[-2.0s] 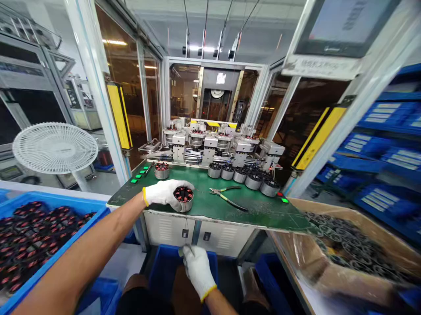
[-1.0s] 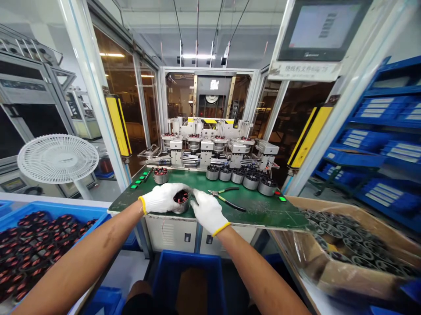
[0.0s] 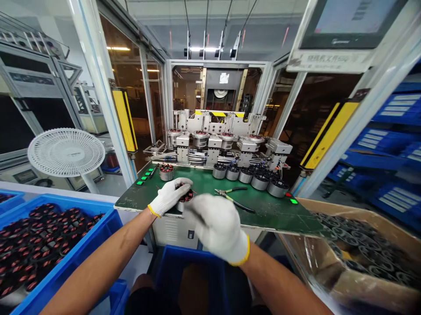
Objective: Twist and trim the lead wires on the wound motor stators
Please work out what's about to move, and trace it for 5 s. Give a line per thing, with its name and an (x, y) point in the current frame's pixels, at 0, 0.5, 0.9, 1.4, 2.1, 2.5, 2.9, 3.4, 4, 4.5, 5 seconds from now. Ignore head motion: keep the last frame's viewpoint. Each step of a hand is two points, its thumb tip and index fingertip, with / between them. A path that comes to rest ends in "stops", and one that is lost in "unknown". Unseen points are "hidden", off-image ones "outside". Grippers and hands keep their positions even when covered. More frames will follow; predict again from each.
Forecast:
left hand: (187, 185)/(191, 185) (189, 203)/(191, 190) (190, 204)/(194, 191) (193, 204)/(196, 195) (193, 205)/(195, 195) (192, 203)/(196, 194) (194, 198)/(196, 193) (185, 173)/(191, 174) (187, 220)/(190, 220) (180, 213)/(190, 209) (202, 184)/(205, 184)
right hand: (183, 209)/(186, 206) (203, 198)/(198, 190) (204, 220)/(202, 220) (206, 191)/(198, 189) (203, 192)/(200, 192) (199, 205)/(192, 194) (203, 203)/(200, 201) (202, 203)/(197, 200) (202, 200)/(196, 196) (202, 202)/(197, 198) (195, 222)/(194, 218)

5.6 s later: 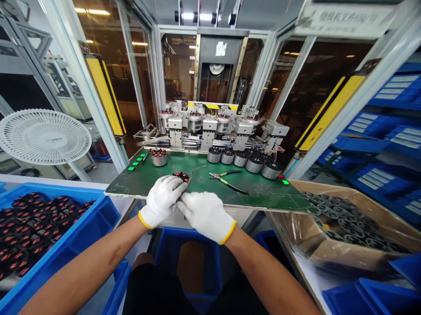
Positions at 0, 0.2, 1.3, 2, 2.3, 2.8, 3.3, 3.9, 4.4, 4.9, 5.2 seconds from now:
left hand: (183, 193)/(187, 185) (182, 190)/(186, 184) (180, 195)/(179, 166) (186, 192)/(187, 172) (186, 193)/(187, 173) (184, 193)/(187, 174) (179, 194)/(189, 176) (190, 190)/(183, 171) (184, 191)/(186, 174) (180, 191)/(184, 182) (187, 192)/(188, 181)
right hand: (181, 199)/(185, 197) (202, 184)/(195, 179) (195, 219)/(187, 200) (189, 182)/(188, 194) (196, 189)/(197, 185) (194, 190)/(194, 185) unknown

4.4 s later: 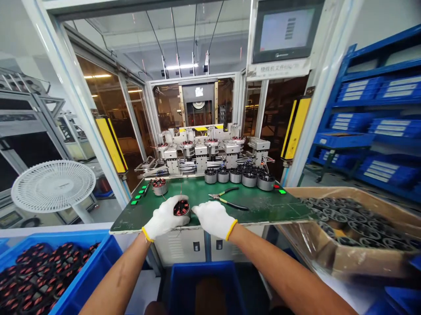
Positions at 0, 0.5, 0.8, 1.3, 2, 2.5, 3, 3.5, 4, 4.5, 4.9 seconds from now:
copper-wound motor stator: (182, 212) (182, 212) (183, 213) (184, 213) (186, 216) (186, 207) (185, 210) (185, 220) (187, 210) (185, 209) (187, 214)
left hand: (186, 219)/(186, 200) (182, 219)/(184, 209) (188, 219)/(188, 207) (187, 212)/(190, 202) (184, 216)/(192, 213) (188, 222)/(194, 218) (184, 228)/(191, 224) (189, 200)/(195, 200) (185, 216)/(189, 214) (185, 220)/(191, 213) (190, 213)/(191, 209)
right hand: (204, 214)/(201, 216) (173, 217)/(163, 219) (191, 201)/(189, 201) (194, 201)/(191, 197) (192, 210)/(186, 204) (203, 212)/(201, 213) (203, 210)/(198, 206) (201, 222)/(200, 223) (198, 230)/(196, 221) (199, 205)/(196, 201) (196, 228)/(196, 230)

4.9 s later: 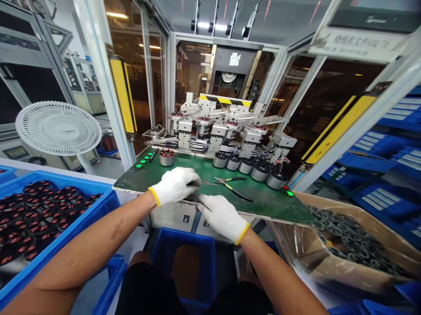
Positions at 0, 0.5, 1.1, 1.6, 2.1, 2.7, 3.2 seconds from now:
left hand: (197, 189)/(198, 187) (198, 192)/(197, 187) (193, 194)/(198, 174) (195, 195)/(197, 175) (194, 196)/(199, 176) (194, 197)/(199, 177) (187, 198)/(201, 181)
right hand: (200, 205)/(199, 206) (206, 196)/(206, 199) (193, 199)/(190, 183) (200, 187)/(199, 197) (201, 191)/(204, 193) (204, 197)/(202, 196) (192, 199)/(190, 210)

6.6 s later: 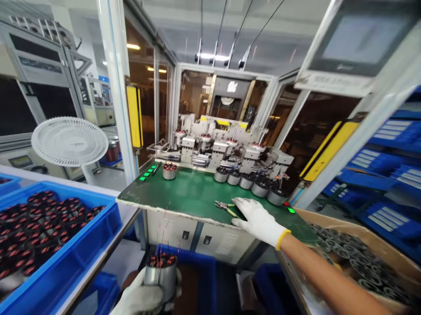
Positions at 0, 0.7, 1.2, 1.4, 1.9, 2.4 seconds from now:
copper-wound motor stator: hidden (174, 298) (174, 313) outside outside outside
green-and-black cutting pliers: (230, 209) (218, 290) (212, 306) outside (212, 298) (211, 302)
right hand: (235, 220)/(235, 201) (239, 302)/(214, 267) (229, 314)/(207, 293) outside outside/(213, 274) outside/(209, 294)

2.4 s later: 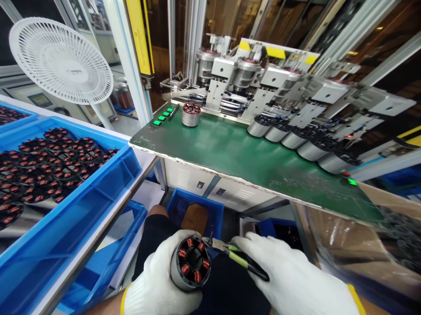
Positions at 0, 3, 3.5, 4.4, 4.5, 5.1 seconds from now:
copper-wound motor stator: (191, 114) (191, 114) (199, 117) (227, 151) stops
green-and-black cutting pliers: (234, 254) hidden (317, 155) (409, 164) outside outside
left hand: (186, 287)/(193, 238) (73, 142)/(79, 99) (189, 121)/(193, 105) (230, 162)/(228, 152) (231, 162)/(228, 153) (229, 159)/(225, 152)

